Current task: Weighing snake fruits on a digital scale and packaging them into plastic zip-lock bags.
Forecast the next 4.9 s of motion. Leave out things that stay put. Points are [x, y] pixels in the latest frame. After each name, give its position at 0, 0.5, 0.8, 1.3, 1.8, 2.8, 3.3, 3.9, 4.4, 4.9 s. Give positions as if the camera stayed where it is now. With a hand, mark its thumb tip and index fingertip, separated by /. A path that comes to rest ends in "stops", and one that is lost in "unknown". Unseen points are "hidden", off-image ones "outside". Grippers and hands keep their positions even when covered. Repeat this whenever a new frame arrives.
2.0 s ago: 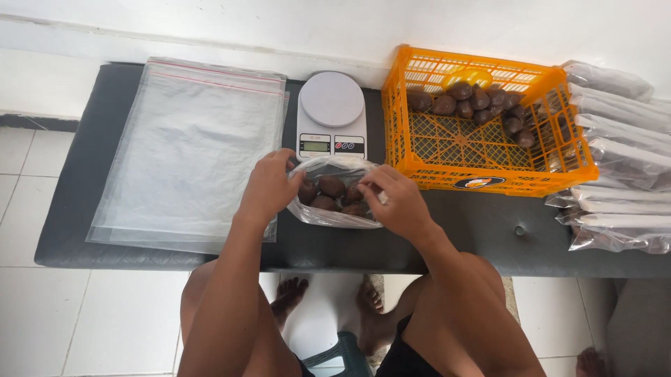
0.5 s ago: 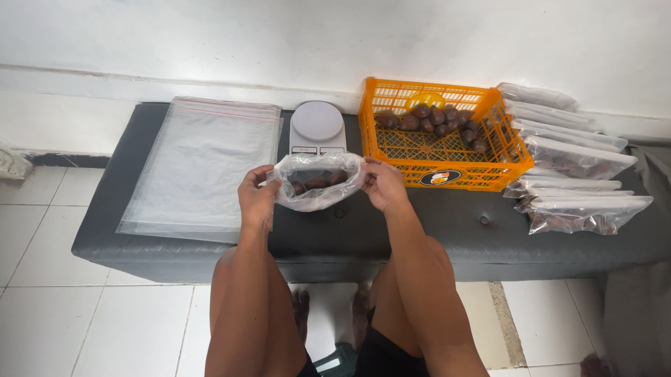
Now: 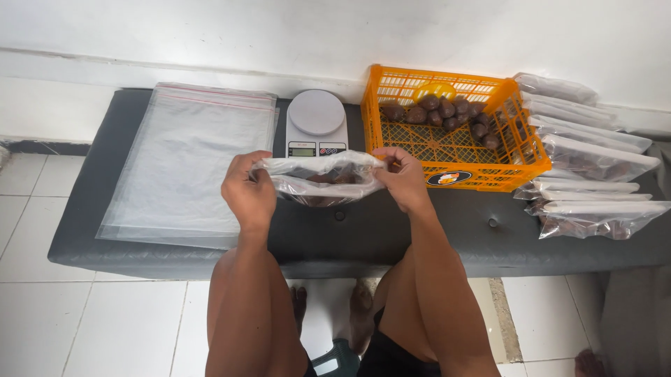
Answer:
clear zip-lock bag with snake fruits: [320, 178] [316, 185] [326, 186] [340, 187] [331, 180] [324, 184] [338, 181] [338, 182] [330, 162] [245, 81]
left hand: [255, 173]/[268, 156] [266, 176]/[268, 174] [273, 176]/[281, 172] [282, 189]/[278, 179] [262, 177]/[263, 174] [278, 187]/[276, 174] [262, 187]/[268, 184] [277, 185]/[282, 181] [238, 128]/[242, 127] [150, 75]/[166, 84]
right hand: [374, 173]/[376, 154] [371, 184]/[367, 175] [377, 177]/[363, 166] [405, 171]/[400, 156] [398, 169]/[395, 160] [379, 180]/[380, 167] [415, 169]/[409, 164] [405, 173]/[400, 168] [426, 120]/[414, 113] [333, 71]/[329, 62]

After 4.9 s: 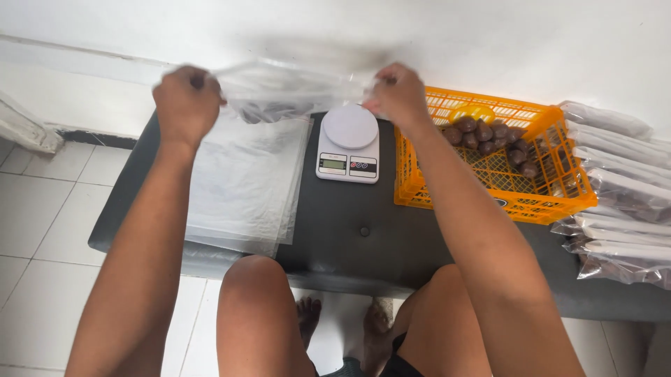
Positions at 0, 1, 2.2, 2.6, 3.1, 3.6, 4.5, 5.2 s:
clear zip-lock bag with snake fruits: [291, 92] [298, 146] [302, 150] [314, 146] [309, 153] [305, 154] [307, 161] [318, 158]
left hand: [206, 81]/[219, 90] [235, 183]/[238, 175] [285, 180]/[278, 182] [265, 179]/[258, 182] [263, 180]/[263, 180] [268, 183]/[262, 181] [256, 190]/[256, 178] [265, 195]/[269, 190]
right hand: [377, 88]/[373, 80] [358, 161]/[360, 152] [350, 181]/[353, 178] [388, 162]/[384, 156] [365, 173]/[364, 161] [366, 173]/[360, 167] [372, 173]/[376, 166] [397, 161]/[398, 162]

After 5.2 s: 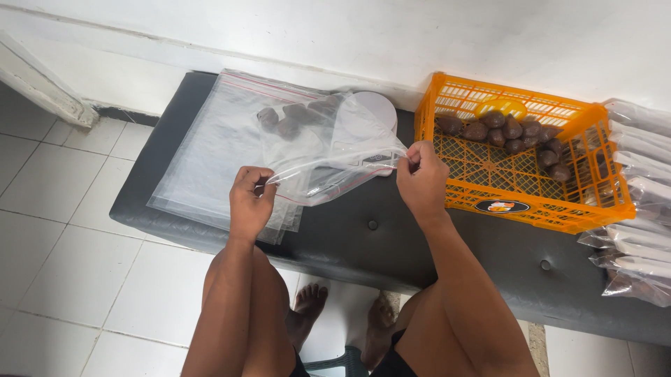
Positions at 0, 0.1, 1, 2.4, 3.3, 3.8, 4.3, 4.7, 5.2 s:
clear zip-lock bag with snake fruits: [325, 149] [326, 149] [320, 156] [326, 146] [338, 140] [344, 146] [341, 147] stops
left hand: [270, 183]/[274, 179] [284, 186]/[277, 178] [288, 190]/[280, 183] [270, 192]/[274, 178] [366, 153]/[384, 147] [398, 142]/[402, 151] [403, 153]/[405, 156] [400, 149]/[404, 151] [407, 155]/[412, 152]
right hand: [409, 157]/[409, 159] [403, 157]/[406, 157] [381, 175]/[381, 166] [414, 152]/[412, 148] [418, 155]/[413, 152] [421, 165]/[421, 161] [420, 170]/[419, 161] [423, 173]/[425, 167] [420, 173]/[422, 158]

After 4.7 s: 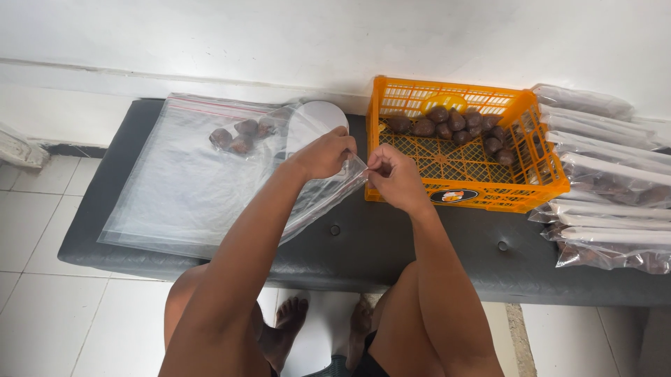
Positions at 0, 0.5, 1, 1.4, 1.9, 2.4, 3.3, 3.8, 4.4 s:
clear zip-lock bag with snake fruits: [287, 159] [285, 159] [287, 171] [282, 173] [283, 176] [278, 176] [220, 98] [193, 112] [212, 181]
left hand: [349, 153]/[354, 154] [354, 158]/[359, 155] [256, 229]/[244, 227] [270, 239]/[260, 229] [267, 233]/[266, 237] [256, 230]/[253, 230] [84, 37]/[97, 42] [84, 103]/[99, 103] [179, 195]/[165, 190]
right hand: [370, 173]/[370, 168] [367, 174]/[367, 159] [368, 160]/[373, 147] [350, 172]/[353, 179] [277, 235]/[286, 244] [337, 187]/[332, 205] [316, 4]/[313, 14] [291, 69]/[290, 74] [277, 173]/[289, 173]

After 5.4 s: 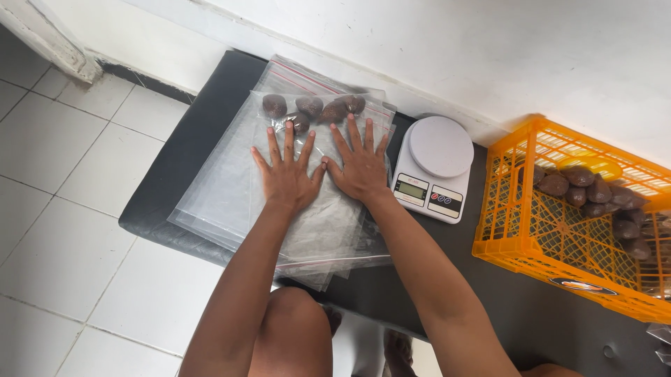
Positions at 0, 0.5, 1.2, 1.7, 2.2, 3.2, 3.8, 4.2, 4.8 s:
left hand: [325, 164]/[313, 134] [323, 164]/[310, 135] [319, 152]/[309, 132] [318, 153]/[308, 132] [323, 210]/[304, 175] [307, 251]/[298, 211] [363, 263]/[362, 243] [361, 265]/[362, 252] [323, 252]/[325, 248]
right hand: [323, 159]/[332, 126] [325, 155]/[332, 127] [319, 150]/[327, 124] [319, 150]/[326, 125] [326, 204]/[332, 175] [370, 288]/[366, 250] [407, 252]/[402, 249] [393, 275]/[390, 250] [408, 237]/[408, 236]

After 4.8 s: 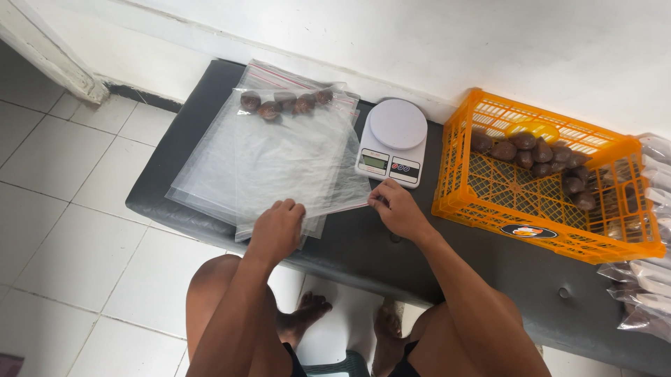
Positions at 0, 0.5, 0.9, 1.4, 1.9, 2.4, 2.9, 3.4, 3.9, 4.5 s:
left hand: [298, 219]/[301, 217] [251, 224]/[257, 230] [251, 225]/[253, 228] [265, 227]/[277, 220] [271, 232]/[277, 229] [254, 225]/[256, 225] [246, 224]/[249, 217] [256, 223]/[259, 222] [246, 214]/[247, 210] [255, 215]/[258, 214]
right hand: [371, 202]/[371, 201] [355, 225]/[355, 211] [346, 218]/[341, 219] [344, 218]/[342, 217] [338, 224]/[328, 220] [346, 212]/[335, 209] [343, 206]/[345, 204] [353, 205]/[343, 204] [350, 205]/[344, 202] [360, 200]/[350, 198]

